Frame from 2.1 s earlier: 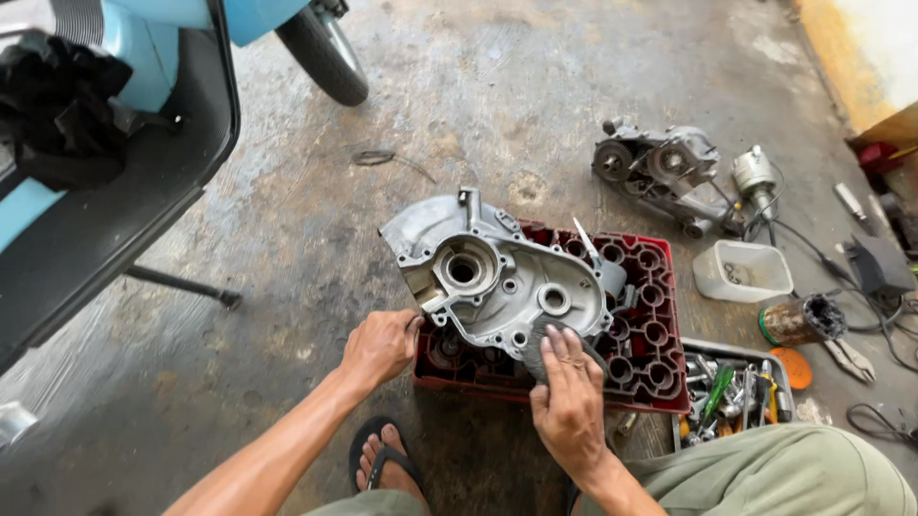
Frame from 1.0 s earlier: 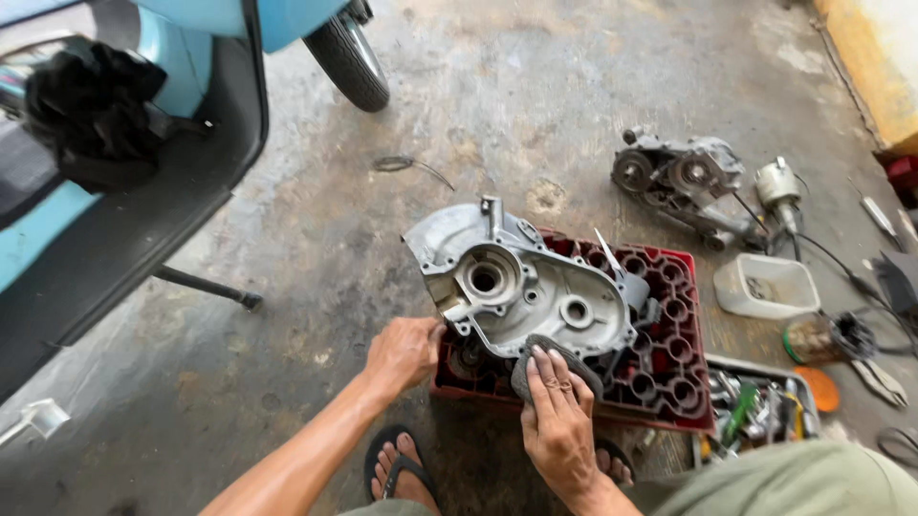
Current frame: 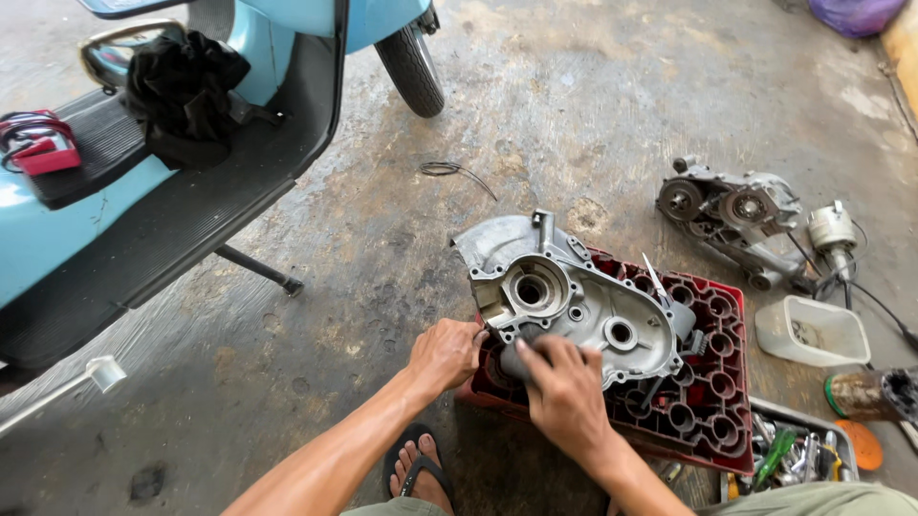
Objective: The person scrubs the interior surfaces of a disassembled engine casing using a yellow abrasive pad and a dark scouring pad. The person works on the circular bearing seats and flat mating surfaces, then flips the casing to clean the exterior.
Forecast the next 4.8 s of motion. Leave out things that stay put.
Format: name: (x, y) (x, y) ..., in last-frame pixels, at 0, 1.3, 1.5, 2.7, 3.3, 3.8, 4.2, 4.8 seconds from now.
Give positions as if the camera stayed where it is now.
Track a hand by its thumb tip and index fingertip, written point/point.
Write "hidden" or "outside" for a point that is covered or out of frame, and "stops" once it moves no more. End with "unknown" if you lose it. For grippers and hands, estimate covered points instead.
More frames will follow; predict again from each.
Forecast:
dark scouring pad: (522, 354) (549, 294) (533, 279) (519, 254) (551, 198) (504, 212) (530, 251) (534, 239)
right hand: (530, 374)/(521, 340) (553, 311)/(552, 290) (535, 300)/(531, 281) (558, 267)/(529, 271) (572, 201)/(561, 199) (519, 220)/(486, 219) (533, 249)/(516, 249) (550, 239)/(530, 235)

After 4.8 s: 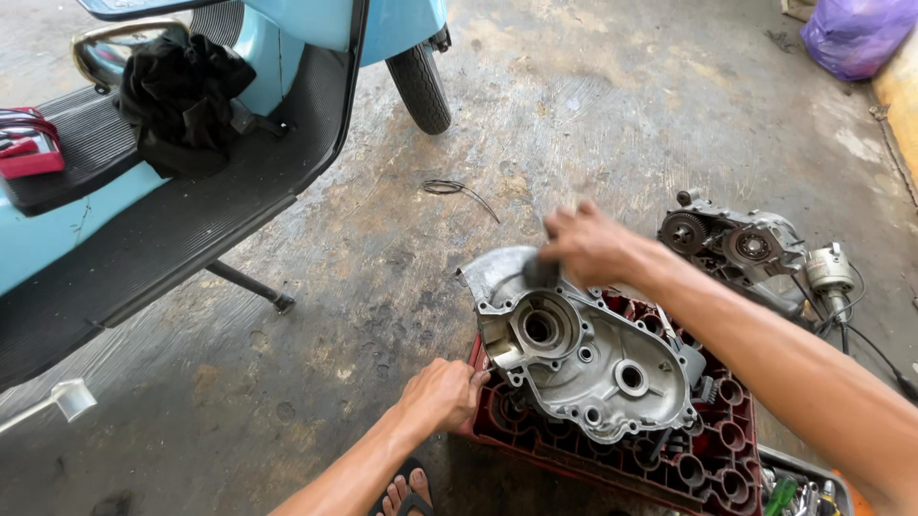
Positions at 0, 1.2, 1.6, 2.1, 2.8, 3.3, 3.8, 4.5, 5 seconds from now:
dark scouring pad: (542, 269) (553, 263) (553, 242) (575, 259) (576, 268) (580, 291) (620, 330) (547, 392) (586, 407)
left hand: (487, 375)/(464, 405) (492, 298)/(482, 318) (498, 296)/(485, 314) (522, 305)/(484, 317) (523, 302)/(479, 314) (528, 301)/(482, 311) (522, 303)/(479, 320) stops
right hand: (559, 271)/(538, 265) (574, 268)/(551, 263) (573, 254)/(544, 262) (596, 281)/(573, 261) (596, 295)/(562, 262) (621, 309)/(564, 275) (616, 357)/(593, 335) (573, 407)/(535, 375) (597, 416)/(587, 390)

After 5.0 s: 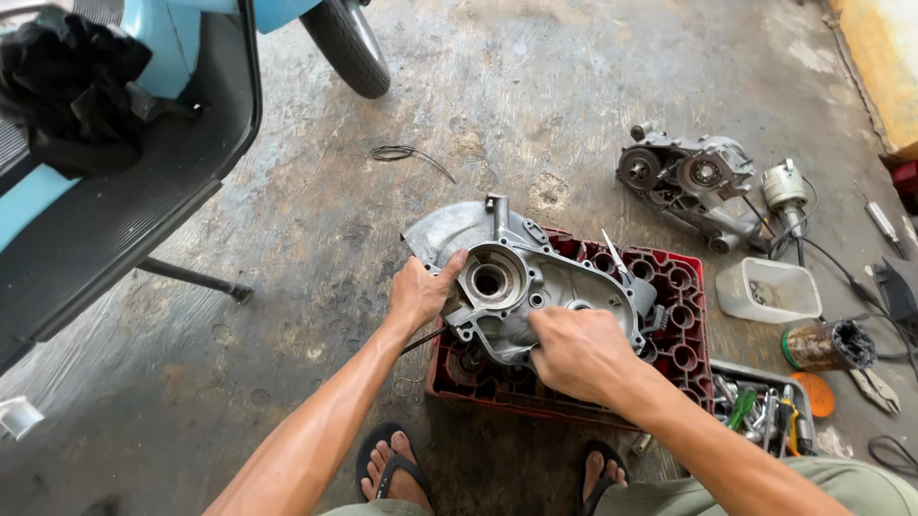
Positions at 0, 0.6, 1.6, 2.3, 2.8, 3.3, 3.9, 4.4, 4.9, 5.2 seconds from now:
dark scouring pad: (539, 351) (500, 348) (500, 338) (505, 340) (503, 338) (518, 335) (518, 327) (543, 346) (606, 325) (551, 295)
left hand: (467, 258)/(432, 280) (468, 256)/(431, 280) (465, 253)/(430, 273) (466, 256)/(431, 280) (439, 235)/(432, 278) (469, 259)/(438, 287) stops
right hand: (549, 358)/(540, 335) (516, 361)/(492, 330) (521, 351)/(501, 341) (509, 353)/(496, 327) (514, 350)/(493, 331) (524, 362)/(526, 348) (546, 336)/(514, 324) (572, 338)/(522, 344) (650, 331)/(601, 325) (572, 315)/(541, 289)

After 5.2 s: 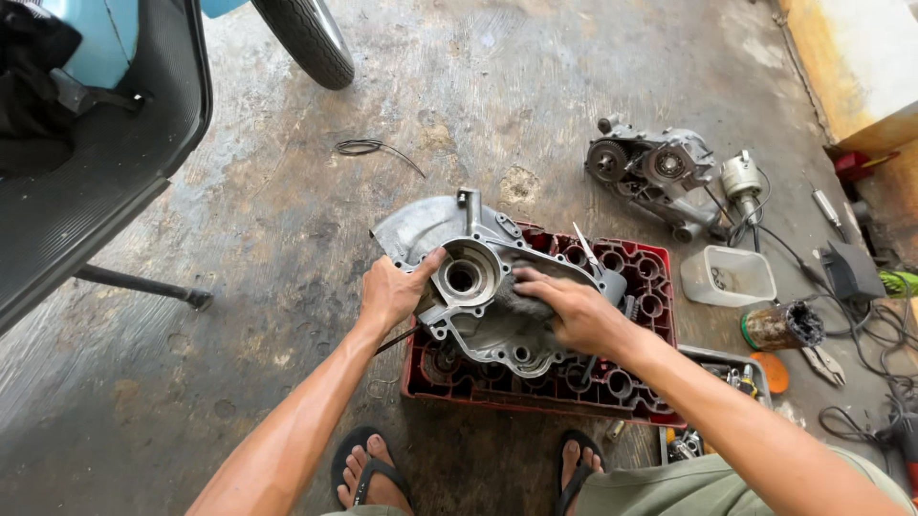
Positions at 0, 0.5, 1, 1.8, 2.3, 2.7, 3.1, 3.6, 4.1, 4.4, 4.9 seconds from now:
silver engine casing half: (493, 287) (496, 285) (495, 286) (495, 286) (494, 285) (503, 285) (542, 263) (561, 262) (538, 244) (527, 237) (521, 243)
dark scouring pad: (525, 294) (556, 308) (518, 305) (534, 270) (533, 303) (644, 260) (668, 303) (630, 356) (540, 286) (517, 309) (506, 323)
left hand: (445, 255)/(406, 279) (445, 255)/(408, 280) (446, 255)/(409, 280) (445, 258)/(406, 281) (443, 256)/(410, 284) (435, 239)/(424, 270) (521, 217)/(489, 220) (548, 239)/(518, 205) (528, 207)/(498, 186) (518, 197)/(485, 182) (507, 195)/(475, 194)
right hand: (546, 314)/(515, 288) (583, 314)/(545, 289) (527, 327)/(511, 298) (569, 289)/(521, 281) (574, 297)/(521, 286) (653, 271)/(634, 254) (675, 316)/(669, 297) (620, 351)/(627, 344) (527, 303)/(532, 283) (531, 326)/(528, 317) (513, 359)/(508, 343)

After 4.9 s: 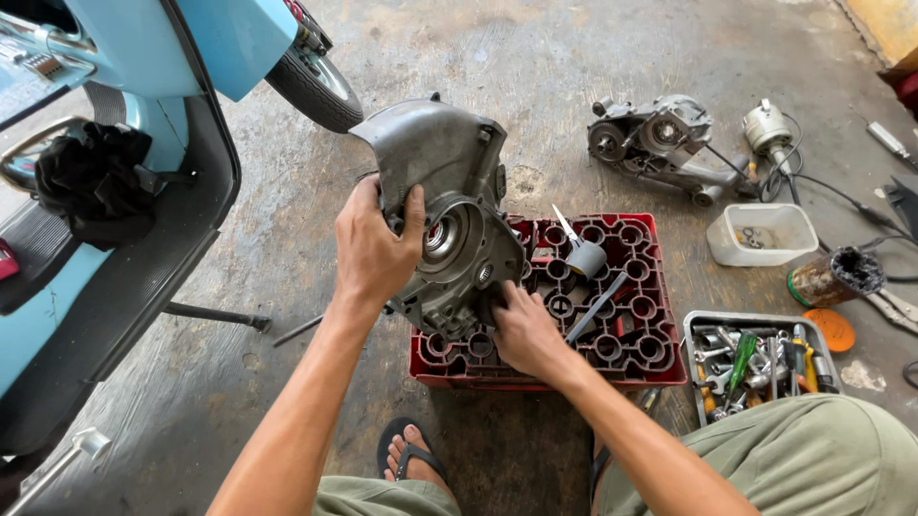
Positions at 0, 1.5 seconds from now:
silver engine casing half: (445, 224) (463, 245)
dark scouring pad: (491, 302) (485, 328)
left hand: (417, 187)/(402, 192) (444, 205)/(421, 202)
right hand: (500, 333)/(496, 320) (487, 357)/(487, 347)

